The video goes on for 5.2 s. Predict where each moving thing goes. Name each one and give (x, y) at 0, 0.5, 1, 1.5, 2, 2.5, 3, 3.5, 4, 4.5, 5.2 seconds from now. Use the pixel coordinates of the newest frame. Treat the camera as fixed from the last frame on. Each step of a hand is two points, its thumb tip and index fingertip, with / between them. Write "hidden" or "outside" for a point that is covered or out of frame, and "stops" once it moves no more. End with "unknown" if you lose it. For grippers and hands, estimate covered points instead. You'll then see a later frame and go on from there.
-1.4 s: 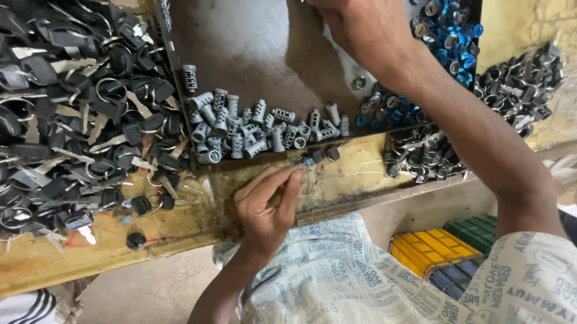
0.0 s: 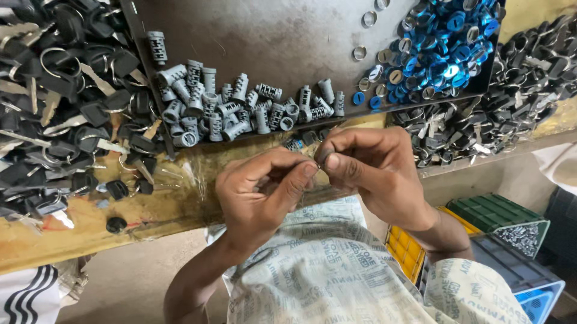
grey lock cylinder: (326, 91) (326, 91) (326, 91) (326, 91) (326, 91) (326, 91) (330, 68) (326, 174) (323, 173) (318, 169) (282, 170)
tiny metal lock shutter: (319, 167) (314, 157) (278, 151) (283, 154) (309, 168) (303, 157) (284, 157) (316, 164) hidden hidden hidden
left hand: (308, 166)/(309, 167) (305, 163)/(303, 160) (282, 156)/(287, 159) (286, 157)/(288, 159) (297, 169)/(312, 166) (306, 173)/(312, 167) (277, 158)/(282, 160) (307, 171)/(316, 178) (310, 173)/(312, 174) (315, 183)/(298, 168) (276, 164)/(275, 157)

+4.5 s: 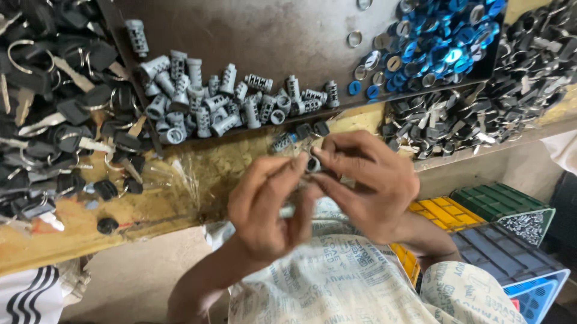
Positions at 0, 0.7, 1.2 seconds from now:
grey lock cylinder: (313, 164) (277, 165) (279, 161)
left hand: (310, 179)/(292, 163) (272, 159)/(270, 152) (276, 158)/(275, 152)
right hand: (316, 172)/(322, 149) (342, 38)/(350, 28) (321, 37)/(334, 31)

